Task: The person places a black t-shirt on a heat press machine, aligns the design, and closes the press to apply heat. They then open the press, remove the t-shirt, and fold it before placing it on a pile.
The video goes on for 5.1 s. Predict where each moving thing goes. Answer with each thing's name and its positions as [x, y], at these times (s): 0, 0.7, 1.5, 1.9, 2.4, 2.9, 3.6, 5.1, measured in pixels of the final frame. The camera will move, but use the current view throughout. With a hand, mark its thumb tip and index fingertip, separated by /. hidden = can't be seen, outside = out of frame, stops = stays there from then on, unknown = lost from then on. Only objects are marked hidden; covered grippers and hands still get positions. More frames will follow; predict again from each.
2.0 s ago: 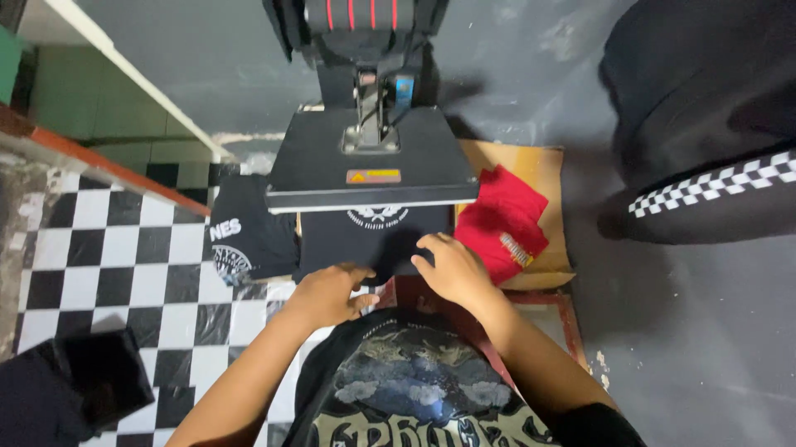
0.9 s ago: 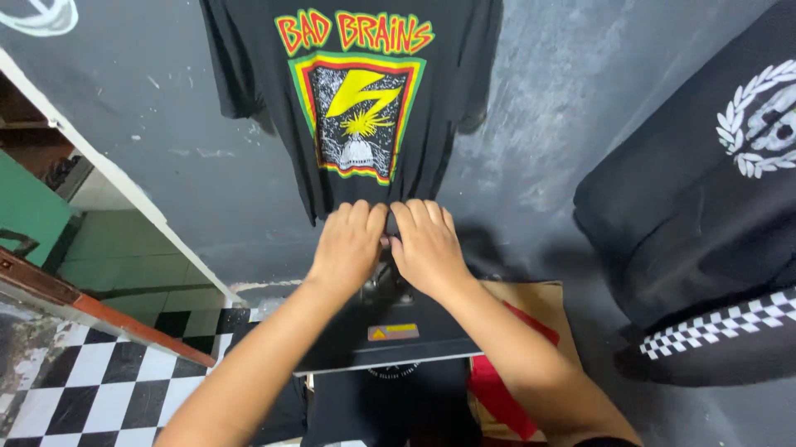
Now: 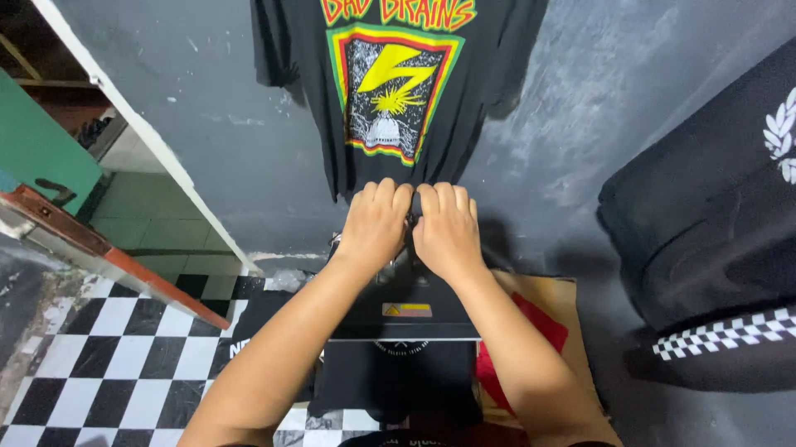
heat press lid with lever handle: [400, 283] [388, 310] [388, 311] [389, 312] [389, 311] [387, 313] [388, 315] [398, 276]
left hand: [402, 209]/[406, 186] [373, 377]/[380, 369] [374, 391]/[370, 386] [372, 393]/[373, 384] [372, 393]/[372, 381] [372, 395]/[370, 382] [375, 400]/[376, 384] [391, 316]/[392, 295]
right hand: [422, 221]/[422, 189] [405, 381]/[394, 367] [393, 396]/[390, 389] [395, 396]/[392, 387] [395, 394]/[391, 385] [392, 395]/[389, 385] [392, 397]/[388, 381] [417, 315]/[416, 301]

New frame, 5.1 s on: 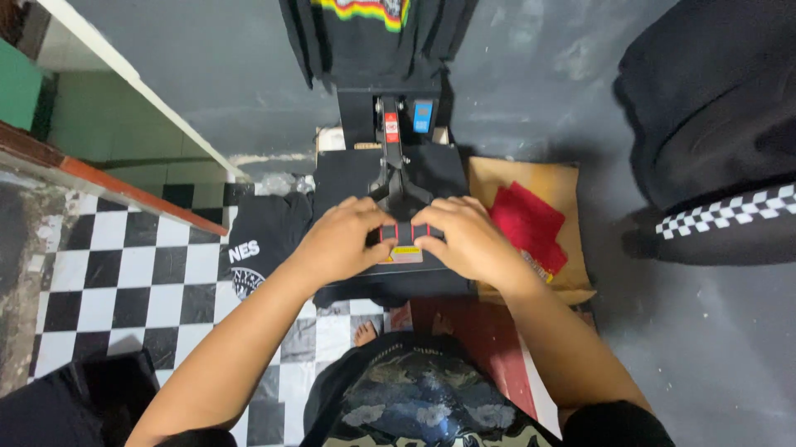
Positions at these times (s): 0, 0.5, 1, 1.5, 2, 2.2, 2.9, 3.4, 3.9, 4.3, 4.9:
black t-shirt with skull print: [396, 291] [396, 291] [396, 291] [396, 291] [396, 291] [396, 291] [412, 257] [440, 250] [430, 245] [487, 259] outside
heat press lid with lever handle: [393, 205] [418, 177] [421, 160] [400, 177] stops
left hand: [389, 249]/[388, 226] [419, 110]/[401, 87] [423, 75]/[404, 55] [395, 109]/[358, 62] [381, 272]/[380, 272] [344, 272]/[334, 262] [323, 278]/[300, 274] [353, 278]/[335, 264] [312, 266]/[296, 270] [320, 276]/[312, 280] [532, 305]/[515, 296]
right hand: [419, 245]/[416, 230] [452, 103]/[461, 80] [453, 71]/[464, 47] [454, 99]/[490, 48] [429, 257]/[431, 245] [436, 274]/[444, 257] [450, 281]/[461, 278] [442, 284]/[443, 269] [448, 273]/[454, 272] [479, 278]/[481, 280] [597, 326]/[614, 318]

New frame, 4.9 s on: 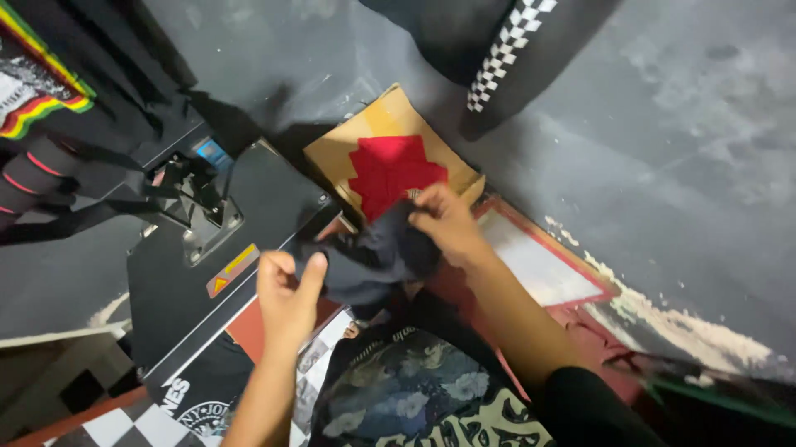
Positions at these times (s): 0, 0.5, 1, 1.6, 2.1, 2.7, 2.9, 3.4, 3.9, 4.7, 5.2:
black t-shirt with skull print: [369, 261] [536, 180] [773, 139] [706, 69] [547, 61] [642, 26] [670, 26] [550, 33] [555, 47] [514, 37] [76, 141]
left hand: [317, 264]/[294, 270] [360, 71]/[343, 29] outside [430, 10]/[425, 13] [384, 86]/[364, 59] [410, 57]/[400, 53] [423, 77]/[415, 62] outside outside [396, 81]/[398, 85] [294, 266]/[296, 264]
right hand: [416, 222]/[420, 205] [558, 180]/[552, 167] [678, 106]/[683, 108] [517, 125]/[534, 118] [443, 63]/[445, 57] [431, 106]/[435, 84] [436, 95]/[438, 90] [442, 80]/[446, 76] [448, 44]/[451, 26] [429, 83]/[439, 98] [407, 204]/[417, 194]

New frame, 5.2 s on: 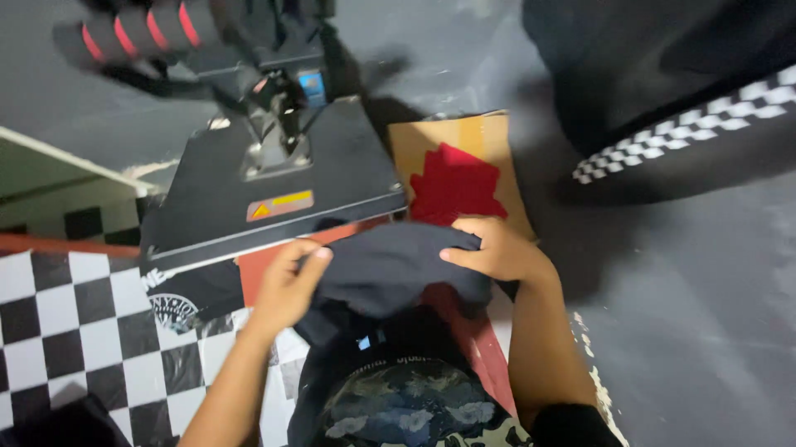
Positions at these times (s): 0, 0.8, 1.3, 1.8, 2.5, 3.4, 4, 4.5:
black t-shirt with skull print: [388, 271] [286, 317] [244, 270] [308, 259] [312, 256] [301, 267] [309, 258] [308, 277]
left hand: [325, 255]/[327, 255] [172, 351]/[159, 337] [73, 306]/[71, 294] [247, 346]/[248, 335] [232, 316]/[231, 319] [197, 317]/[197, 325] [212, 307]/[207, 314] [221, 325]/[219, 325]
right hand: [447, 254]/[460, 251] [393, 271]/[384, 268] [411, 250]/[401, 247] [402, 302]/[396, 304] [406, 265]/[416, 262] [391, 247]/[417, 237] [387, 262]/[416, 260] [376, 288]/[391, 257]

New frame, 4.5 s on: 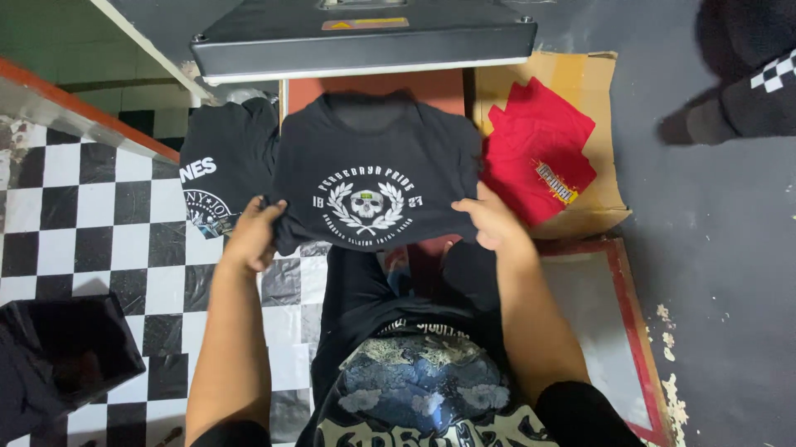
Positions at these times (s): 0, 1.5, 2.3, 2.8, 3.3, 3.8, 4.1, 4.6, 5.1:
black t-shirt with skull print: [376, 176] [368, 137] [374, 151] [373, 143] [372, 139] [367, 140] [360, 147] [360, 142] [360, 160]
left hand: [279, 207]/[275, 209] [288, 190]/[279, 195] [280, 210]/[269, 211] [276, 194]/[271, 198] [286, 197]/[256, 190] [286, 198]/[268, 193] [283, 202]/[264, 194] [283, 197]/[265, 193] [274, 221]/[265, 224]
right hand: [447, 202]/[464, 176] [453, 178]/[465, 178] [472, 206]/[476, 200] [469, 187]/[474, 186] [447, 196]/[446, 170] [432, 188]/[448, 168] [432, 191]/[452, 182] [436, 191]/[457, 182] [434, 224]/[455, 213]

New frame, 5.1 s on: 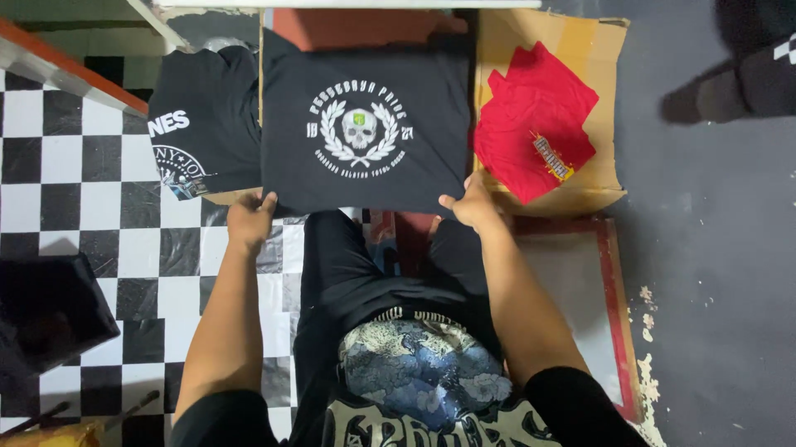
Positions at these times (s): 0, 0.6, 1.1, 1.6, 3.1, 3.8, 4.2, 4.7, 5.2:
black t-shirt with skull print: [364, 129] [364, 148] stops
left hand: [274, 195]/[264, 198] [366, 203]/[344, 162] [367, 206]/[343, 161] [367, 211]/[343, 164] [356, 231]/[338, 167] [296, 210]/[265, 183] [275, 210]/[263, 208] [263, 219]/[257, 221] [280, 223]/[254, 214]
right hand: [443, 198]/[465, 187] [382, 199]/[397, 159] [390, 200]/[417, 150] [383, 195]/[397, 160] [380, 211]/[383, 175] [377, 209]/[372, 187] [379, 206]/[381, 172] [364, 183]/[373, 147] [373, 179]/[381, 135]

